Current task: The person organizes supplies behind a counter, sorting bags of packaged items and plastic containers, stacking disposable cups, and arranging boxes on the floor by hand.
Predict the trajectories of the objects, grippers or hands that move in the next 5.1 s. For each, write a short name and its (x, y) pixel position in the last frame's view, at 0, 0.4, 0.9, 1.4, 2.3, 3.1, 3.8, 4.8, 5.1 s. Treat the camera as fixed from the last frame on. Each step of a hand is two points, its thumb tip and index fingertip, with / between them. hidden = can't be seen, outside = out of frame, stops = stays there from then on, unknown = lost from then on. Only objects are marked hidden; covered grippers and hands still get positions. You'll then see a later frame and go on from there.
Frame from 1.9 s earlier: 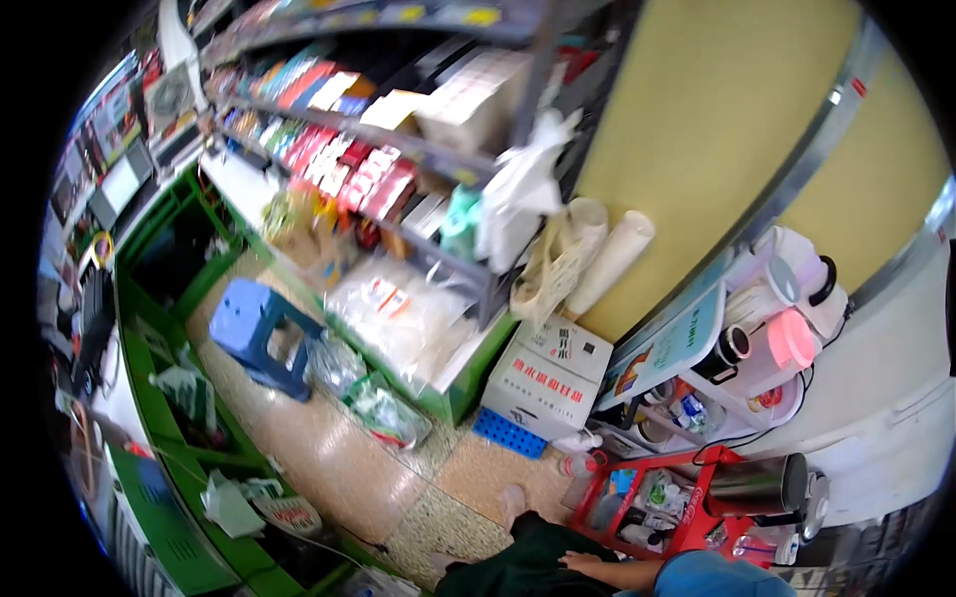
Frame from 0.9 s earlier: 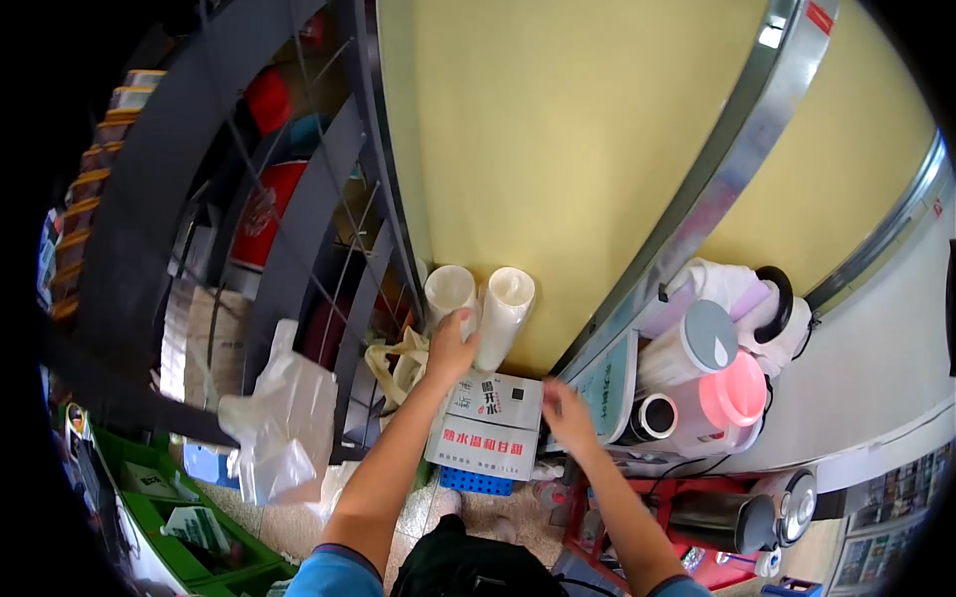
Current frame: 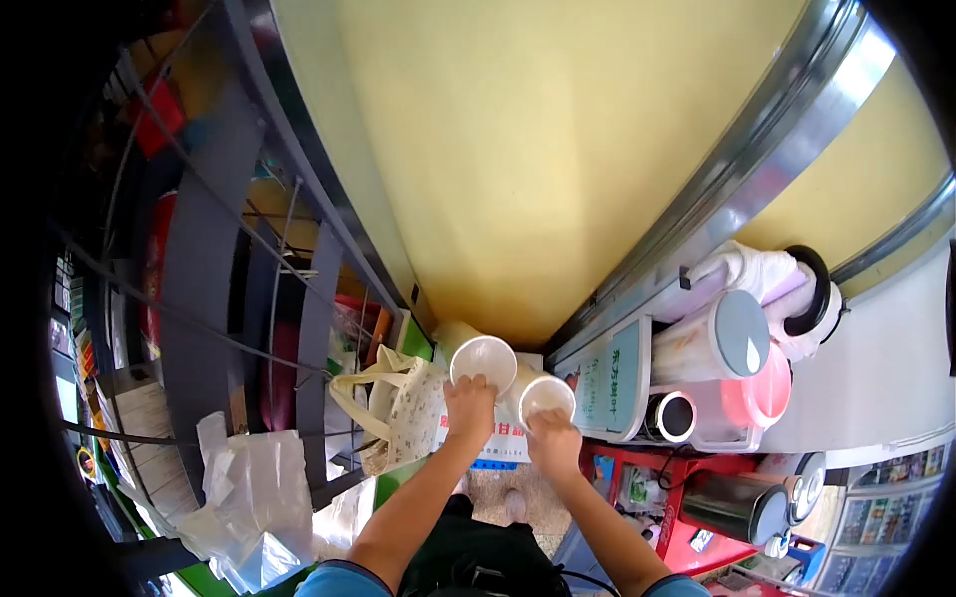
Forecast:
wide sleeve of white disposable cups: (474, 357) (479, 428) (460, 444) (456, 447) (480, 562) outside (289, 591) (285, 511) (289, 514)
narrow sleeve of white disposable cups: (538, 397) (540, 459) (551, 460) (560, 459) (573, 538) (469, 594) (326, 561) (309, 518) (313, 527)
left hand: (486, 398)/(490, 397) (488, 487)/(494, 475) (484, 485)/(467, 472) (475, 492)/(464, 486) (502, 594)/(499, 588) outside outside (279, 525)/(274, 516) (283, 532)/(272, 518)
right hand: (534, 431)/(533, 426) (554, 512)/(553, 508) (556, 520)/(580, 496) (574, 510)/(585, 496) (589, 576)/(601, 566) outside (316, 583)/(311, 582) (293, 534)/(286, 528) (309, 547)/(299, 539)

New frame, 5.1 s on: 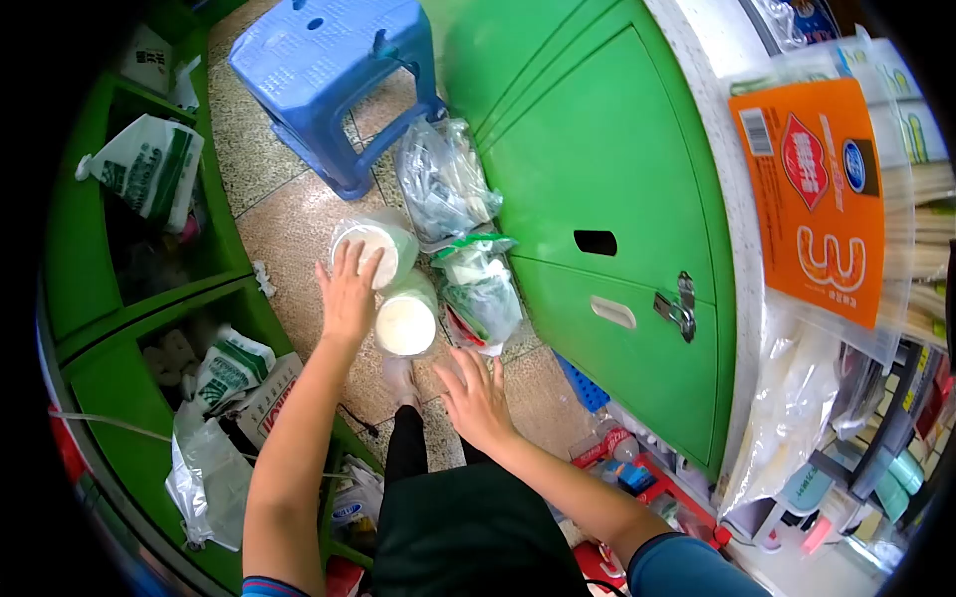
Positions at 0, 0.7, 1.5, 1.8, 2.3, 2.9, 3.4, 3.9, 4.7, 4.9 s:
white printed cardboard box: (697, 397) (697, 397) (697, 397) (697, 397) (697, 397) (674, 392) (673, 391) (669, 441) (566, 477) (561, 479)
left hand: (368, 293)/(379, 250) (378, 285)/(378, 261) (460, 532)/(427, 505) (474, 550)/(436, 523) (492, 574)/(458, 553) (513, 570)/(485, 557) (516, 568)/(488, 557) (515, 569)/(487, 558) (550, 522)/(518, 511) (540, 526)/(512, 517)
right hand: (449, 392)/(441, 364) (454, 391)/(459, 355) (530, 514)/(537, 488) (534, 535)/(546, 512) (576, 548)/(579, 538) (680, 425)/(692, 408) (696, 413)/(713, 402) (677, 480)/(682, 481) (551, 535)/(553, 531) (542, 538)/(545, 535)

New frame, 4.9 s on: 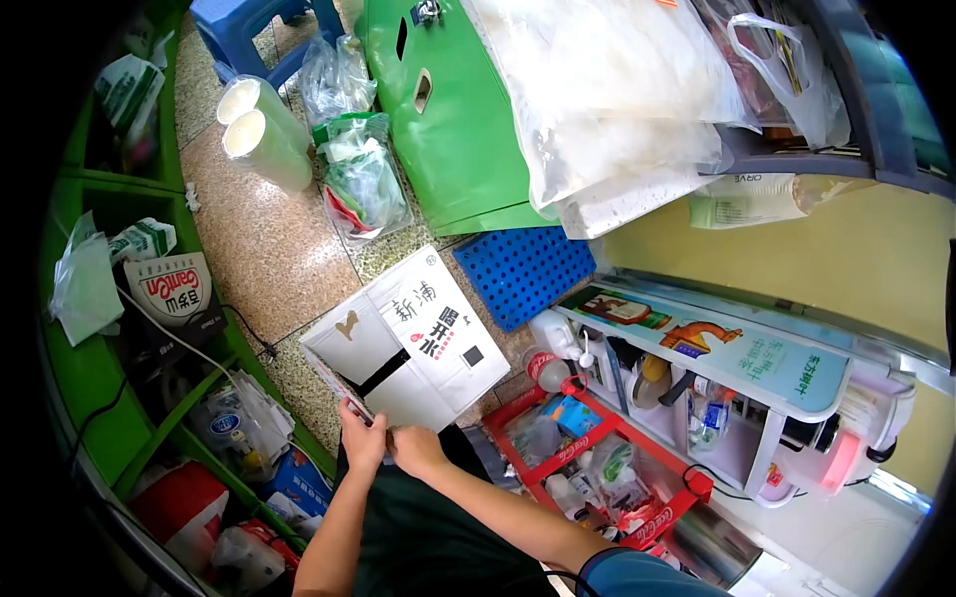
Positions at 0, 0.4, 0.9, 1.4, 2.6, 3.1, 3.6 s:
white printed cardboard box: (408, 345) (405, 350) (402, 353) (400, 354) (347, 331) (258, 290) (251, 295)
left hand: (380, 415)/(347, 399) (367, 419)/(345, 410) (364, 421)/(344, 413) (361, 421)/(345, 415) (237, 353)/(230, 345) (163, 279)/(158, 268) (271, 357)/(255, 328)
right hand: (388, 438)/(396, 438) (401, 458)/(411, 454) (466, 448)/(469, 447) (458, 448)/(461, 447) (469, 449)/(471, 451) (476, 454)/(478, 456) (456, 469)/(459, 471)

